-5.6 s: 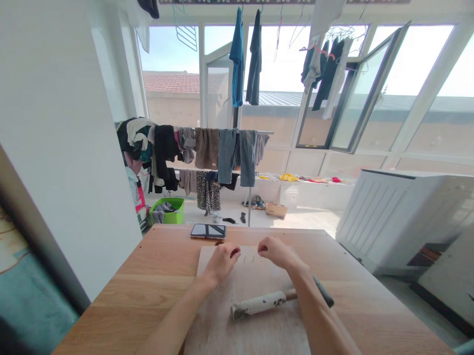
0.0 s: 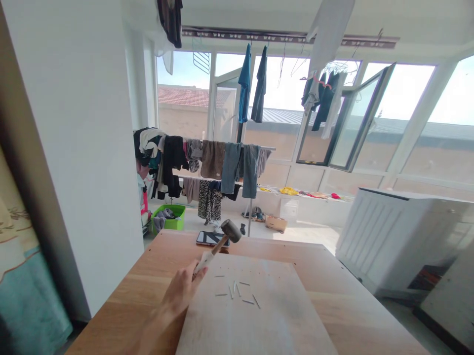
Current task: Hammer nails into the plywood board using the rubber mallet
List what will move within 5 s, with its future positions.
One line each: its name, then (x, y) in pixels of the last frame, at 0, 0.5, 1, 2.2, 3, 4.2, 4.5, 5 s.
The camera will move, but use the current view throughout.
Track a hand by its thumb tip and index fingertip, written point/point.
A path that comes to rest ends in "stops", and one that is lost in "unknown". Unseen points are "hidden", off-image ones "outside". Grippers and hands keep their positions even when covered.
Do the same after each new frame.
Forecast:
rubber mallet: (212, 253) (206, 255) (206, 265) (207, 268) (204, 263) (205, 264) stops
metal nail: (219, 276) (219, 276) (219, 276) (232, 252) (228, 262) stops
left hand: (206, 268)/(205, 274) (197, 271)/(193, 275) (199, 277)/(193, 281) (199, 281)/(192, 286) (195, 276)/(190, 282) (195, 277)/(191, 279) (198, 279)/(192, 283) (198, 278)/(192, 284)

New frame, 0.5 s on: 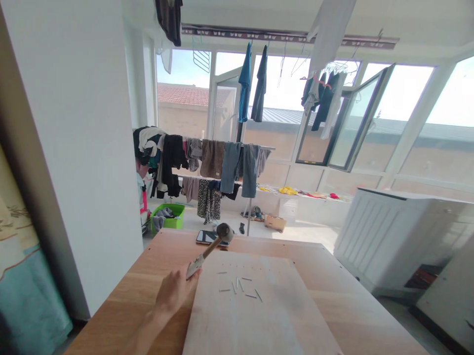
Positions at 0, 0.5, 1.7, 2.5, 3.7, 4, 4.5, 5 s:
rubber mallet: (206, 253) (206, 264) (207, 266) (204, 261) stops
metal nail: (223, 273) (223, 273) (232, 250) (228, 260) stops
metal nail: (237, 283) (237, 283) (237, 283) (237, 283) (237, 283) (237, 283) (237, 283) (236, 253)
left hand: (197, 269)/(193, 273) (200, 275)/(194, 280) stops

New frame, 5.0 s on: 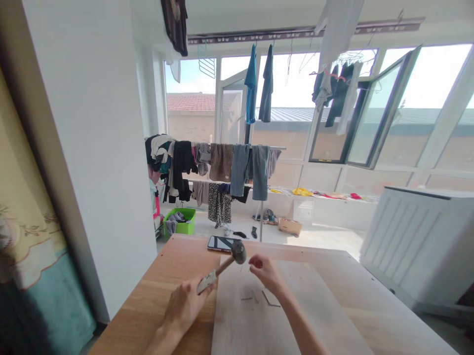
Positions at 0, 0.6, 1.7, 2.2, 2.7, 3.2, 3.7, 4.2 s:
metal nail: hidden hidden hidden (252, 292) (247, 288) (259, 263) (256, 266) (257, 268)
right hand: (253, 270)/(250, 268) (252, 270)/(247, 269) (254, 270)/(252, 254) (259, 298)/(253, 290) (258, 293)/(249, 296) (262, 269)/(258, 265) (259, 271)/(254, 266) (260, 273)/(253, 263)

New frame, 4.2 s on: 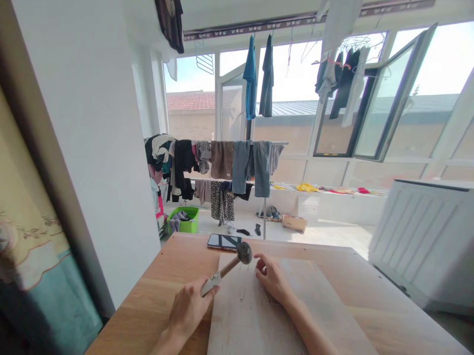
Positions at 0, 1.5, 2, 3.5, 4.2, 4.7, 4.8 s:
rubber mallet: (224, 271) (222, 265) (222, 264) (243, 272) (240, 272) stops
metal nail: (243, 295) (228, 286) (270, 259) (267, 271) (263, 269) stops
left hand: (214, 287)/(211, 289) (216, 279)/(214, 286) (215, 279)/(213, 288) (232, 286)/(230, 289) stops
right hand: (259, 272)/(253, 261) (241, 298)/(234, 297) (269, 260)/(266, 258) (269, 274)/(265, 247) (282, 289)/(272, 282) (284, 290)/(274, 284) (285, 291)/(275, 283)

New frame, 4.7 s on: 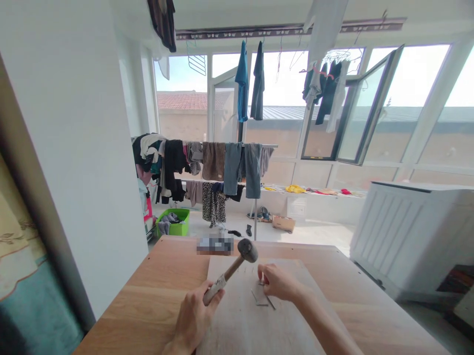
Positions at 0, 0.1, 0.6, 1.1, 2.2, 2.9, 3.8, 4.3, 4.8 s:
rubber mallet: (227, 274) (227, 273) (228, 274) (228, 273) (227, 274) (238, 274) (244, 271) (242, 273) (228, 265)
metal nail: (261, 284) (264, 282) (266, 262) (265, 265) (261, 268) stops
left hand: (220, 289)/(220, 292) (220, 290)/(220, 292) (220, 289)/(220, 292) (220, 289)/(219, 290) (221, 289)/(220, 292) (230, 289)/(226, 291) (235, 285)/(231, 287) (233, 287)/(230, 289) (225, 282)/(223, 290)
right hand: (272, 290)/(263, 284) (273, 290)/(264, 283) (267, 271)/(265, 266) (269, 273)/(262, 266) (264, 271)/(260, 255) (263, 269)/(262, 248) (264, 271)/(264, 249) (265, 271)/(264, 248) (273, 295)/(266, 294)

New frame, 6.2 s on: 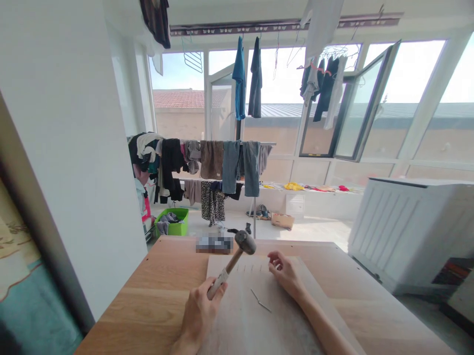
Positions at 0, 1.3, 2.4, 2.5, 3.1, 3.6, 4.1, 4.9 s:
rubber mallet: (229, 267) (231, 268) (251, 266) (251, 266) (240, 262) stops
metal nail: (270, 260) (268, 268) (269, 272) (269, 271) stops
metal nail: (255, 295) (255, 295) (255, 295) (255, 295) (255, 295) (253, 292) (260, 293) (281, 261)
left hand: (223, 282)/(221, 291) (224, 284)/(223, 290) (241, 279)/(235, 282) (242, 279)/(236, 281) (232, 277)/(232, 280) stops

